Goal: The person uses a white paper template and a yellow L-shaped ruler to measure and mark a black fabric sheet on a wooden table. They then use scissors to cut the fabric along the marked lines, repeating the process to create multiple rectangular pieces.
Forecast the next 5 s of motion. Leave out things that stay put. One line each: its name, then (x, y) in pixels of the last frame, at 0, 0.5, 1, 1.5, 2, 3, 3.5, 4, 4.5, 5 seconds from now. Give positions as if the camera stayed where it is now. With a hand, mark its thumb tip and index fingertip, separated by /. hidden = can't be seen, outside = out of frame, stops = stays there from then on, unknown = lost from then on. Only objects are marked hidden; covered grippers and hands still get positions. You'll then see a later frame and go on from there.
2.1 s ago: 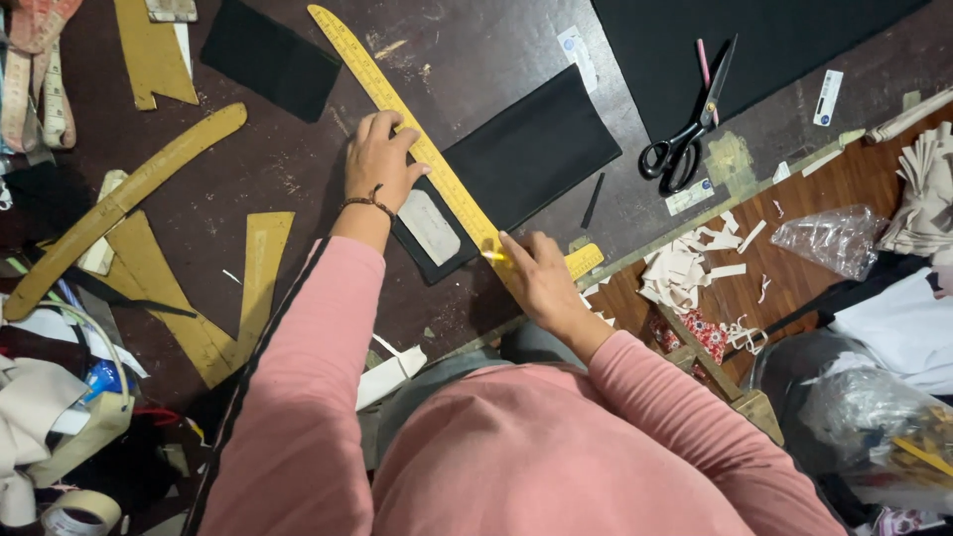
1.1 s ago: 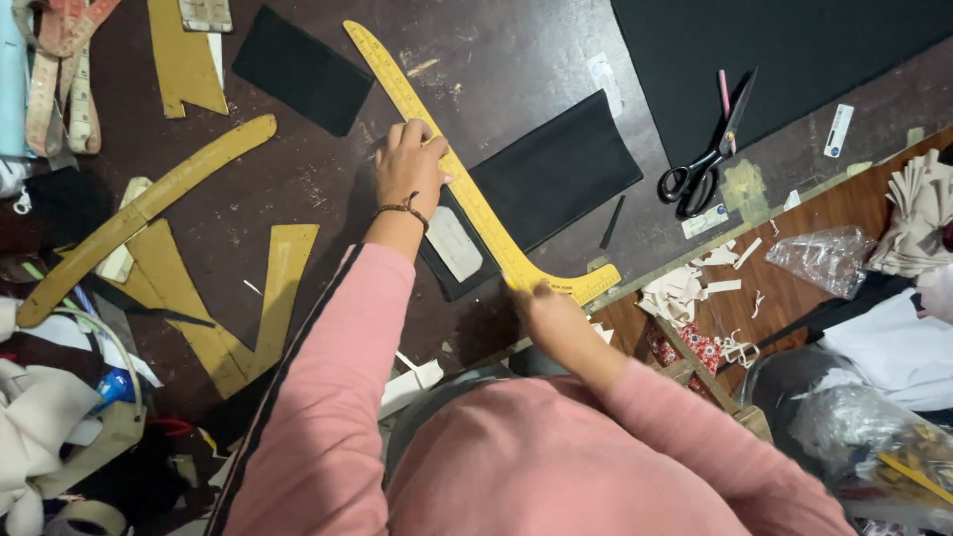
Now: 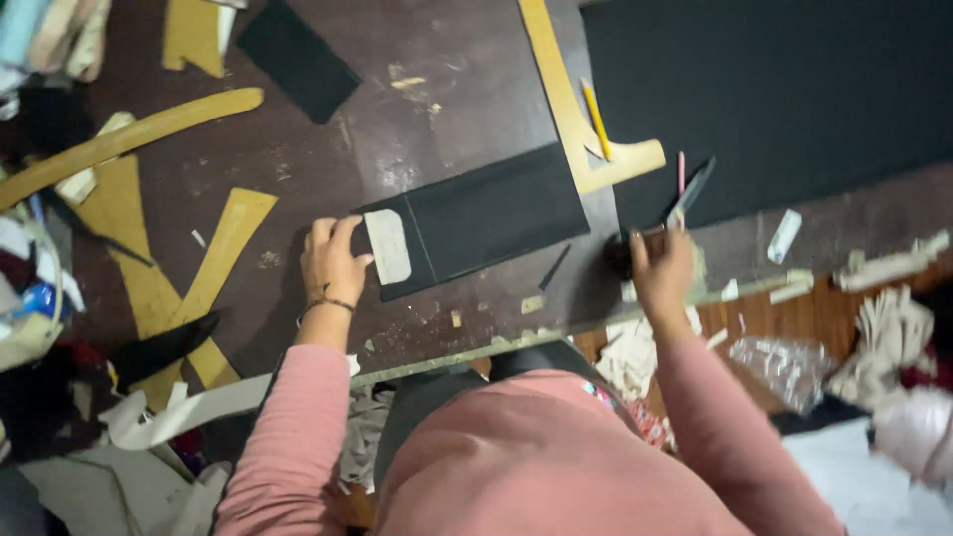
black-handled scissors: (677, 211) (674, 230) (497, 363) (458, 333) (455, 330) (448, 313) (442, 298) (437, 279) (435, 265) (489, 233)
white paper template: (389, 246) (368, 251) (301, 270) stops
long folded black fabric strip: (488, 213) (488, 213) (488, 213) (488, 213) (488, 213) (488, 213) (488, 213) (488, 213) (488, 213) (546, 198)
left hand: (367, 259)/(357, 223) (381, 287)/(385, 247) (401, 273)/(387, 230) (410, 275)/(391, 228) (414, 276)/(393, 228) (413, 276)/(392, 228) (414, 278)/(391, 228) (414, 279)/(392, 228) (413, 281)/(392, 231) (390, 298)/(398, 256)
right hand: (635, 236)/(655, 246) (625, 252)/(654, 260) (489, 403)/(495, 399) (443, 372)/(460, 381) (436, 368)/(460, 385) (427, 344)/(450, 360) (418, 329)/(444, 347) (413, 307)/(438, 329) (409, 290)/(436, 311) (469, 292)/(503, 276)

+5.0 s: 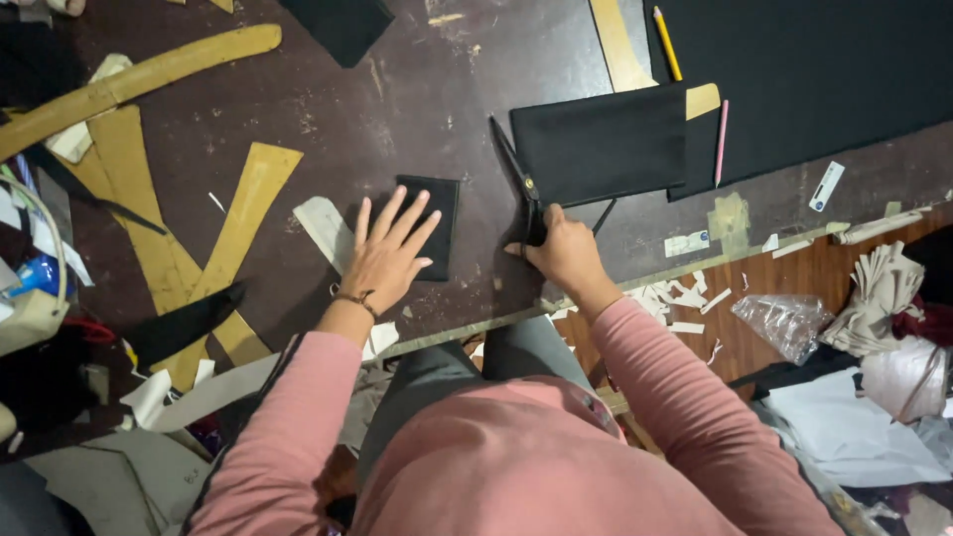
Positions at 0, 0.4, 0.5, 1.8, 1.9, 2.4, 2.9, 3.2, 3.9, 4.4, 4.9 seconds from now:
small black fabric rectangle: (427, 226) (434, 232) (435, 244) (427, 248) stops
left hand: (430, 260)/(440, 213) (418, 281)/(418, 257) (405, 283)/(411, 262) (403, 277)/(394, 281) (404, 278)/(393, 281) (402, 269)/(390, 273) (397, 277)/(377, 278) (398, 281)/(367, 275) (400, 279)/(373, 278) (395, 281)/(368, 283) (392, 280)/(362, 281)
right hand: (514, 250)/(549, 232) (491, 223)/(502, 218) (466, 217)/(476, 204) (460, 223)/(467, 213) stops

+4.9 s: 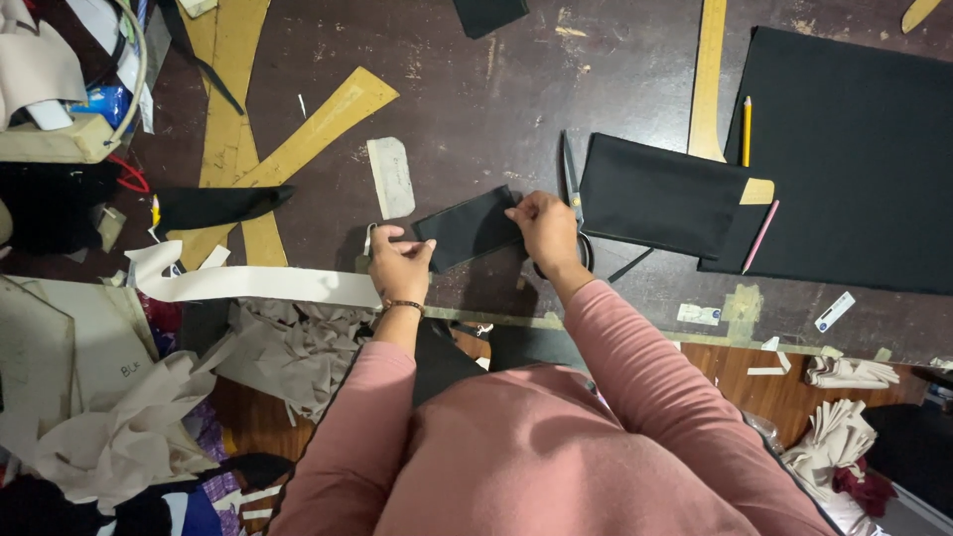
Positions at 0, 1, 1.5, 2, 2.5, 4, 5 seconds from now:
black-handled scissors: (575, 204) (571, 218) (527, 354) (516, 353) (513, 339) (561, 318) (554, 359)
small black fabric rectangle: (469, 228) (479, 232) (483, 249) (484, 252) (484, 255) (488, 256) (469, 250)
left hand: (428, 244)/(400, 234) (465, 255)/(476, 209) (461, 265)/(485, 220) (460, 268)/(486, 224) (459, 272)/(488, 228) (460, 273)/(499, 237) (439, 238)/(425, 224)
right hand: (510, 213)/(518, 213) (559, 269)/(579, 260) (531, 387)/(516, 387) (519, 389)/(503, 379) (514, 371)/(495, 366) (549, 339)/(535, 353) (545, 380)/(538, 397)

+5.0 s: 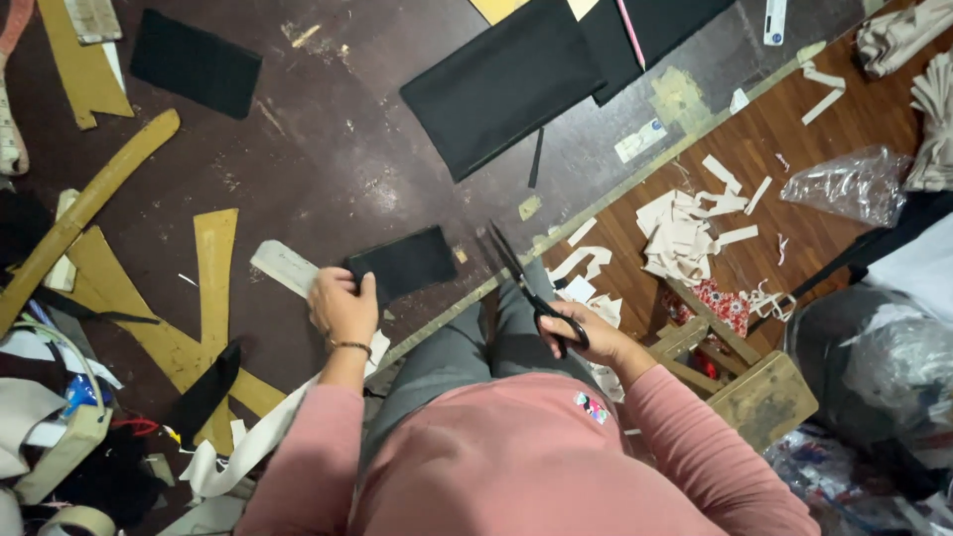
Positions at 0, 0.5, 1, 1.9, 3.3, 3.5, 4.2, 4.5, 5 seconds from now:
black-handled scissors: (530, 293) (507, 341) (498, 326) (474, 297) (514, 189) (557, 120) (689, 1) (687, 15) (687, 15)
long folded black fabric strip: (502, 86) (502, 86) (502, 86) (502, 86) (502, 86) (502, 86) (503, 76) (470, 119) (427, 164)
small black fabric rectangle: (402, 265) (412, 259) (417, 258) (415, 260) (339, 147) (190, 54) (219, 87) stops
left hand: (370, 277)/(348, 277) (434, 273)/(425, 234) (442, 278)/(431, 236) (444, 281)/(434, 239) (310, 141)/(294, 147) (242, 65)/(195, 55) (422, 103)/(411, 96) (389, 144)/(384, 137) (348, 194)/(344, 188)
right hand: (536, 317)/(546, 333) (524, 365)/(523, 380) (520, 348)/(503, 366) (497, 314)/(474, 342) (501, 230)/(530, 240) (546, 159)/(576, 164) (640, 51)/(663, 46) (552, 107)/(566, 94) (525, 141)/(534, 133)

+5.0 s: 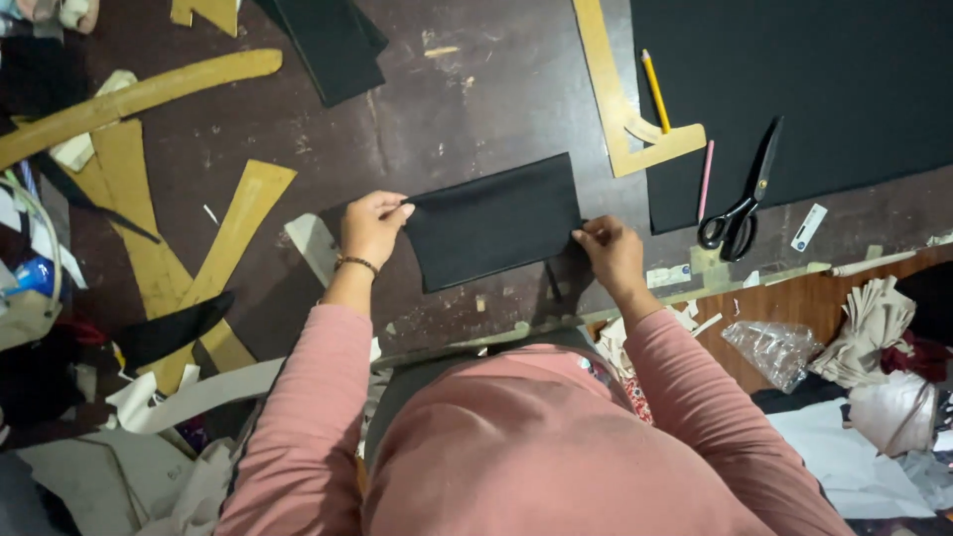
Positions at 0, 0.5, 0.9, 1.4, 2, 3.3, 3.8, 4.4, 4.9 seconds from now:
yellow L-shaped ruler: (605, 82) (605, 82) (605, 82) (605, 82) (605, 82) (605, 82) (605, 82) (606, 87) (578, 132)
yellow pencil: (655, 91) (655, 91) (655, 91) (655, 91) (655, 91) (655, 91) (655, 91) (633, 91) (608, 158)
white paper template: (313, 246) (313, 246) (318, 250) (418, 259) (439, 240) stops
thin black fabric scrap: (552, 281) (552, 281) (539, 299) hidden hidden hidden (550, 305) stops
left hand: (406, 208)/(404, 199) (378, 203)/(372, 191) (330, 262)/(287, 243) (407, 255)/(398, 247) (420, 264)/(412, 228) (426, 269)/(424, 233) stops
right hand: (579, 235)/(588, 230) (569, 249)/(580, 250) (547, 310)/(546, 307) (437, 265)/(440, 250) (457, 248)/(464, 233) (453, 251)/(446, 219) (611, 141)/(613, 124) (610, 123)/(633, 98) (600, 169)/(608, 148)

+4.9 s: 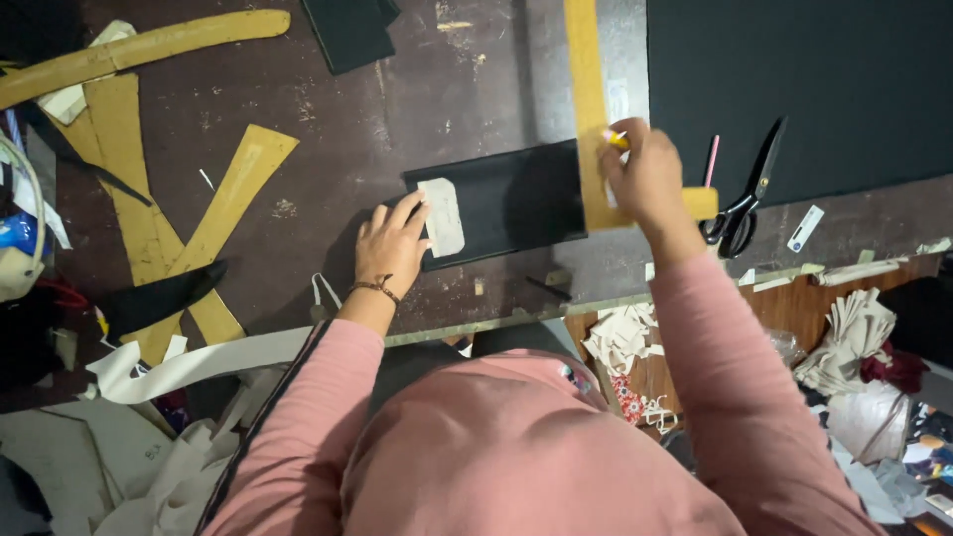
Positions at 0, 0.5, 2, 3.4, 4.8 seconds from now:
yellow L-shaped ruler: (590, 112) (471, 162) stops
yellow pencil: (618, 141) (521, 260) (540, 235) (537, 225) (478, 231)
left hand: (426, 244)/(426, 210) (428, 244)/(428, 208) (427, 244)/(427, 209) (427, 243)/(425, 207) (522, 270)/(498, 252)
right hand: (609, 152)/(618, 132) (510, 272)/(522, 237) (491, 260)/(480, 229) (493, 261)/(483, 227) (496, 217)/(470, 221)

